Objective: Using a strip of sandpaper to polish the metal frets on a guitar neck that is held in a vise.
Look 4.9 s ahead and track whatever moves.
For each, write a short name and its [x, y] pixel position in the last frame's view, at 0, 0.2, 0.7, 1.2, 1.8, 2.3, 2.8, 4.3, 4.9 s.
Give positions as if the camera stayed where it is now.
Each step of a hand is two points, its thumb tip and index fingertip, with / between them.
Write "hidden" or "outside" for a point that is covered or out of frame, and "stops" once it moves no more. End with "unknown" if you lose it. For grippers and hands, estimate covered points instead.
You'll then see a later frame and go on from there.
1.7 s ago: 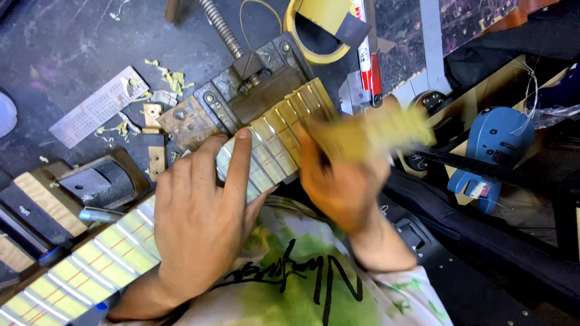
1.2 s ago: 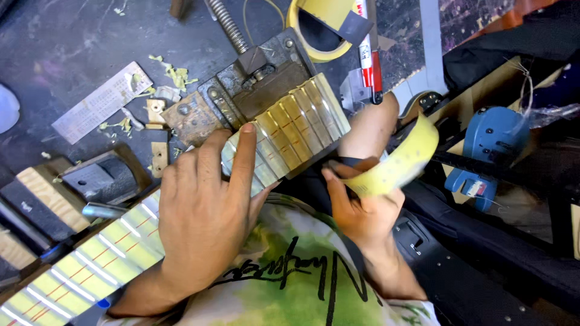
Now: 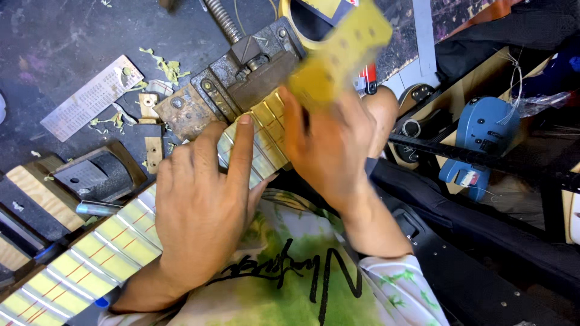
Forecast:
yellow-backed sandpaper strip: [339, 56] [389, 147] [370, 130] [374, 128] [387, 156] [380, 144] [367, 118] [395, 149] [382, 136]
right hand: [285, 96]/[298, 95] [315, 139]/[325, 136] [308, 133]/[319, 131] [304, 129]/[313, 126] [312, 140]/[324, 140] [309, 139]/[323, 133] [304, 125]/[314, 118] [320, 139]/[324, 135] [309, 132]/[323, 145]

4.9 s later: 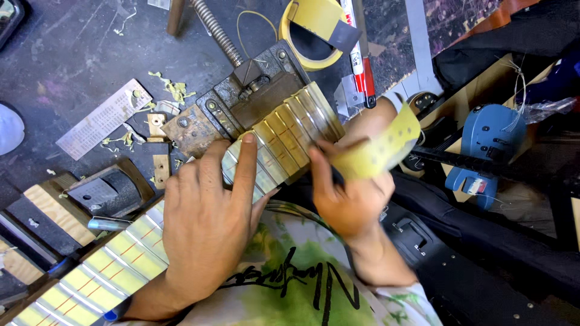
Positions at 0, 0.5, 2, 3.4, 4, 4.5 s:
yellow-backed sandpaper strip: [381, 149] [379, 152] [410, 166] [365, 120] [306, 47] [318, 64]
right hand: [310, 146]/[324, 159] [314, 153]/[323, 149] [333, 173]/[342, 172] [301, 133]/[317, 130] [286, 97]/[296, 102] [287, 101]/[300, 103]

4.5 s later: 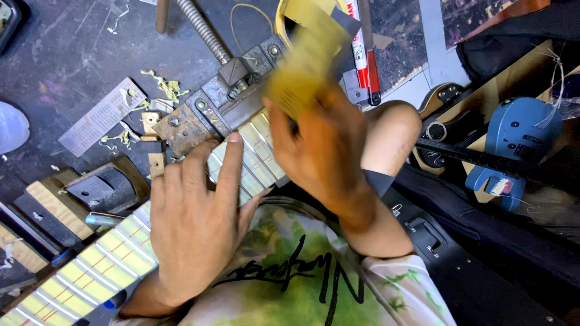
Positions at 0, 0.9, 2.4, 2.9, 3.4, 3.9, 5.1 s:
yellow-backed sandpaper strip: [306, 62] [368, 136] [363, 154] [358, 148] [358, 149] [356, 138] [299, 47]
right hand: [273, 102]/[288, 102] [299, 147]/[316, 147] [311, 160]/[321, 161] [311, 162]/[317, 157] [313, 158]/[319, 153] [308, 152]/[315, 144] [265, 100]/[278, 97]

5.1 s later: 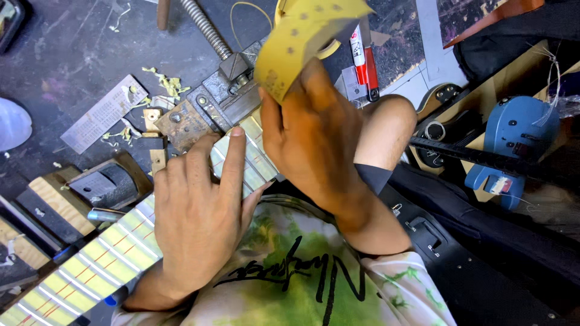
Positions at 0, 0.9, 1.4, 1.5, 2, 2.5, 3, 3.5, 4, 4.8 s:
yellow-backed sandpaper strip: [299, 36] [380, 177] [399, 208] [397, 203] [407, 222] [409, 229] [386, 215] [362, 204] [363, 207] [349, 187]
left hand: [272, 181]/[237, 130] [276, 185]/[237, 132] [341, 255]/[335, 227] [340, 258]/[336, 231] [328, 264]/[331, 244] [307, 264]/[316, 238] [309, 275]/[317, 251] [325, 269]/[334, 265] [320, 269]/[333, 265] [315, 271]/[320, 266]
right hand: [266, 89]/[278, 87] [325, 186]/[331, 181] [337, 239]/[344, 222] [338, 245]/[344, 227] [351, 266]/[353, 244] [337, 301]/[354, 279] [348, 263]/[362, 257] [345, 258]/[347, 249] [340, 270]/[329, 242] [340, 255]/[331, 236]

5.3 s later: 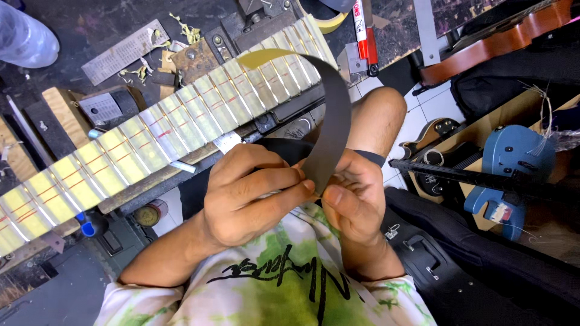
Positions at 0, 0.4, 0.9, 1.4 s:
yellow-backed sandpaper strip: [334, 109] [341, 120] [360, 94] [396, 89]
left hand: [304, 192]/[310, 188] [324, 180]/[326, 166] [356, 149]/[357, 147] [361, 146]/[367, 140]
right hand: [332, 192]/[315, 175] [336, 182]/[324, 166] [360, 164]/[360, 159] [386, 179]/[364, 164]

